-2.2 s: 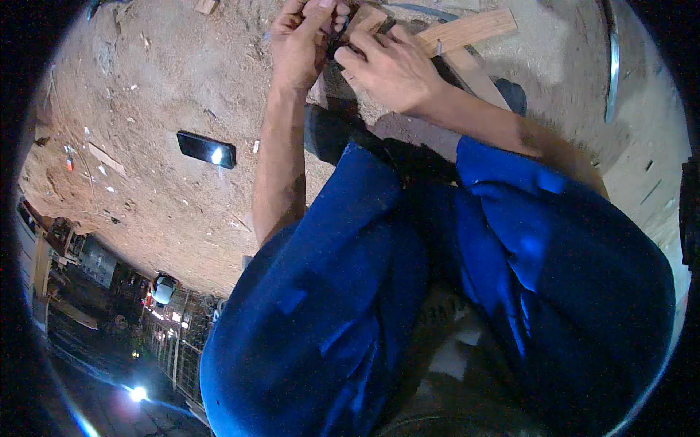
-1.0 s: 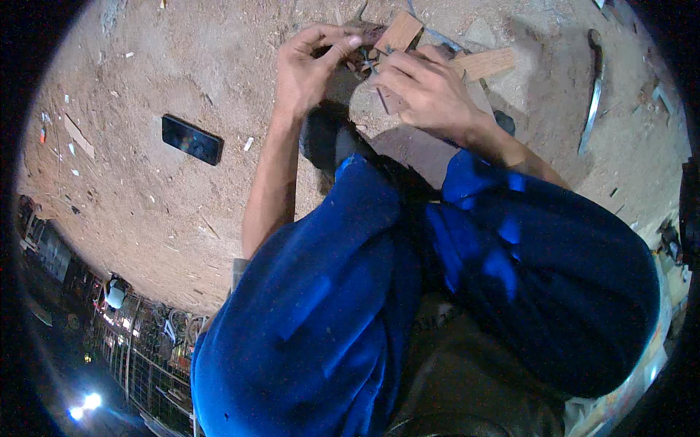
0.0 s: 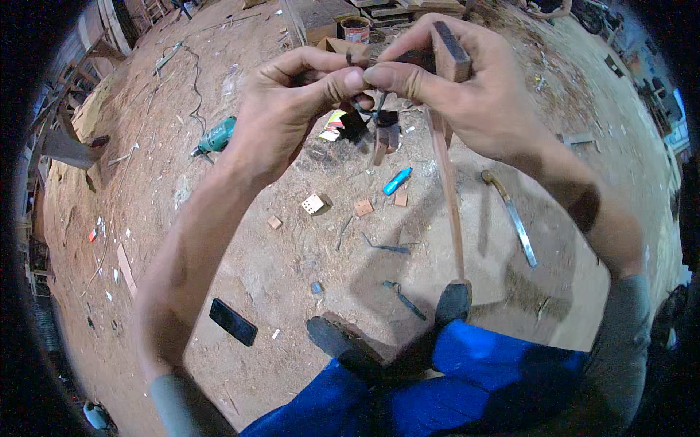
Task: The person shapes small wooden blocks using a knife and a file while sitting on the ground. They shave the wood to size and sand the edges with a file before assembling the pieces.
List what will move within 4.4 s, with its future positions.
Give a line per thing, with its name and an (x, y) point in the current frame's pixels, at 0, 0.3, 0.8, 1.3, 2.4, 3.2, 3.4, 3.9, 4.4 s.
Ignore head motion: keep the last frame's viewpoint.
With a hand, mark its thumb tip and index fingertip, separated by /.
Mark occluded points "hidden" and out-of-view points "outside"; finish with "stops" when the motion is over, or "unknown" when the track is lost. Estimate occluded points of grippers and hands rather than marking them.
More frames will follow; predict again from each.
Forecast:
long jointed wooden slats with dark end: (444, 126) (436, 219) (444, 259) (483, 242) (468, 254) (462, 246) (461, 247) (454, 236) (455, 272)
small wooden block assembly with black binding: (374, 133) (386, 239) (384, 277) (404, 262) (383, 269) (366, 252) (377, 265) (372, 267) (385, 282)
thin black rubber strip: (378, 106) (391, 201) (376, 244) hidden (403, 245) (406, 229) (406, 226) (410, 230) (414, 235)
left hand: (352, 83)/(353, 75) (368, 180)/(361, 165) (356, 225)/(346, 212) (419, 224)/(414, 220) (392, 233)/(393, 224) (392, 227)/(391, 215) (393, 230)/(395, 220) (385, 232)/(384, 216) (402, 247)/(402, 233)
right hand: (377, 79)/(388, 68) (380, 177)/(403, 140) (367, 227)/(397, 190) (426, 223)/(428, 201) (407, 227)/(431, 223) (415, 214)/(428, 210) (411, 214)/(428, 212) (392, 233)/(423, 213) (448, 279)/(472, 224)

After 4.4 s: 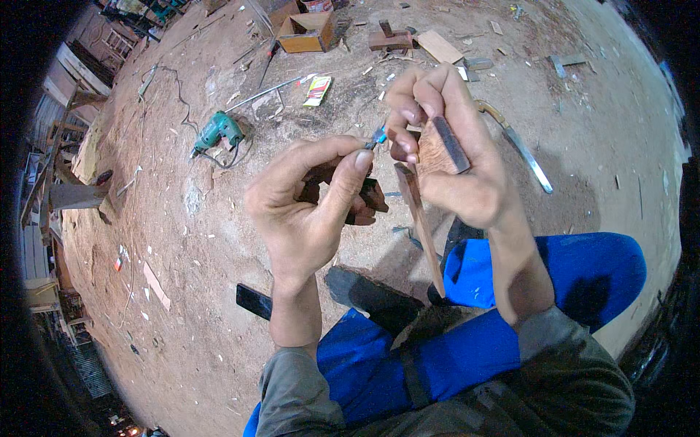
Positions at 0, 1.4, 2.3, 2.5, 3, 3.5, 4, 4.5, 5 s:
long jointed wooden slats with dark end: (429, 175) (382, 135) (371, 142) (372, 141) (364, 146) (357, 149) (342, 157) stops
small wooden block assembly with black binding: (352, 199) (343, 205) (328, 203) (330, 202) (323, 201) (319, 199) (319, 199) (332, 199) (331, 207)
thin black rubber strip: (371, 143) (372, 167) (358, 166) (361, 166) (353, 164) (345, 165) (329, 175) (328, 186) (323, 189)
left hand: (361, 158)/(358, 144) (352, 157)/(358, 152) (336, 152)/(347, 153) (339, 153)/(346, 153) (335, 155)/(343, 153) (328, 151)/(336, 151) (310, 146)/(324, 151) (303, 147)/(325, 165) (295, 146)/(325, 164)
right hand: (425, 187)/(429, 116) (395, 144)/(368, 111) (382, 154)/(357, 116) (381, 154)/(359, 116) (375, 162)/(351, 121) (365, 168)/(346, 124) (353, 175)/(329, 127) (345, 176)/(323, 128) (343, 182)/(328, 130)

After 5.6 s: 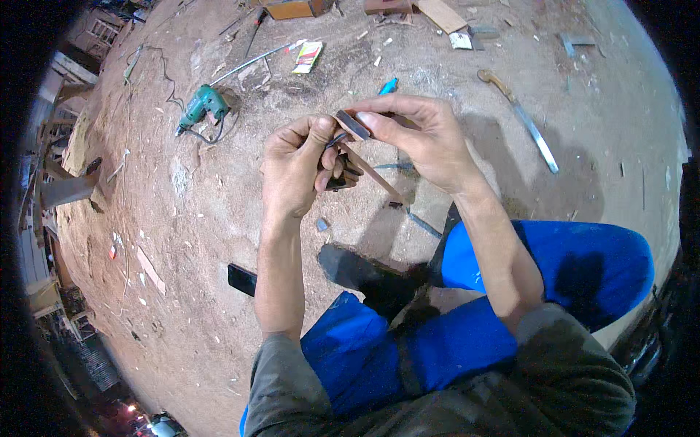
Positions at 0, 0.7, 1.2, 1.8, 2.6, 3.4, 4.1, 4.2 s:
long jointed wooden slats with dark end: (360, 151) (331, 156) (329, 151) (340, 144) (349, 142) (353, 145) (350, 135) (351, 135)
small wooden block assembly with black binding: (341, 174) (317, 190) (303, 190) (321, 183) (326, 180) (330, 174) (326, 168) (326, 168)
thin black rubber strip: (335, 141) (316, 150) (303, 157) (321, 154) (327, 155) (327, 147) (333, 148) (334, 147)
left hand: (325, 111)/(343, 135) (288, 141)/(302, 165) (287, 138)/(303, 155) (311, 133)/(323, 151) (324, 129)/(334, 146) (320, 127)/(335, 140) (321, 119)/(337, 136) (321, 119)/(337, 135)
right hand: (369, 117)/(350, 110) (337, 151)/(324, 133) (325, 160)/(317, 133) (337, 150)/(332, 128) (332, 152)/(334, 128) (331, 156)/(330, 135) (334, 147)/(337, 131) (335, 147)/(336, 132)

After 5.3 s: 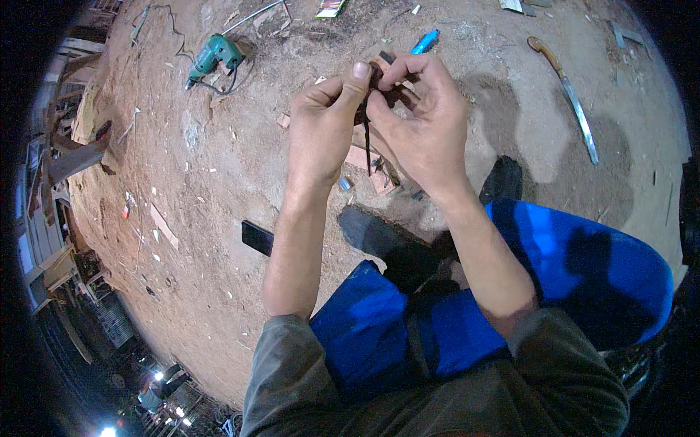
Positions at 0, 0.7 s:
long jointed wooden slats with dark end: (400, 87) (391, 112)
thin black rubber strip: (366, 137) (401, 126)
left hand: (361, 66)/(377, 84) (348, 60)/(395, 74)
right hand: (375, 94)/(390, 78) (402, 94)/(406, 72)

